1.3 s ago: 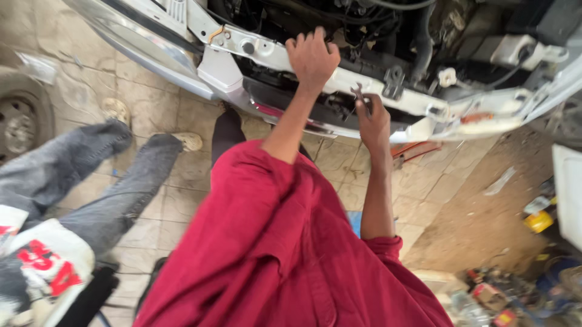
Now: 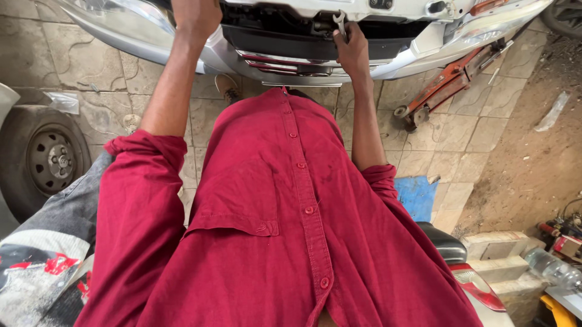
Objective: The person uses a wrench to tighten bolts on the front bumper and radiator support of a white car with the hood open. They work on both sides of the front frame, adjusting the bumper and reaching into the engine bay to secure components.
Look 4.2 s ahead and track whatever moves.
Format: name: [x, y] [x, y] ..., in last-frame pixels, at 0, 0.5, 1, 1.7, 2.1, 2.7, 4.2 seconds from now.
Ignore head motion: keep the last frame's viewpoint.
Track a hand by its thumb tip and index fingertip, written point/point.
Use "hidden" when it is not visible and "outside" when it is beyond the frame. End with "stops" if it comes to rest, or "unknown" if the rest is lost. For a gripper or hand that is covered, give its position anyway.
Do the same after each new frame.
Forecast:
silver open-end wrench: [343, 30] [379, 34] [350, 5] [344, 4] outside [357, 14] [379, 1]
right hand: [336, 31]/[341, 36] [368, 29]/[373, 36] [352, 5]/outside outside outside outside/[365, 5] [373, 13]/[372, 7]

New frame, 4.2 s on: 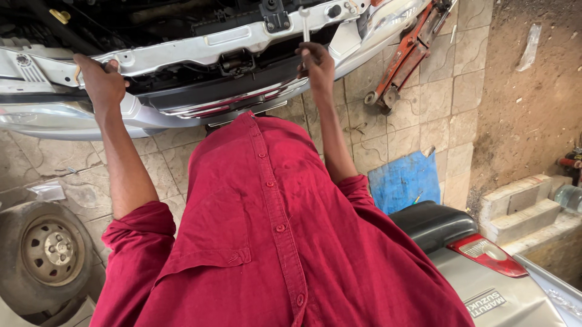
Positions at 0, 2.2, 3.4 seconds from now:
silver open-end wrench: [306, 38] [287, 56] [300, 43]
left hand: [112, 63]/[88, 56] [263, 67]/[272, 40] [261, 51]/[268, 44]
right hand: [305, 50]/[303, 45] [289, 57]/[288, 57] [298, 43]/[299, 48]

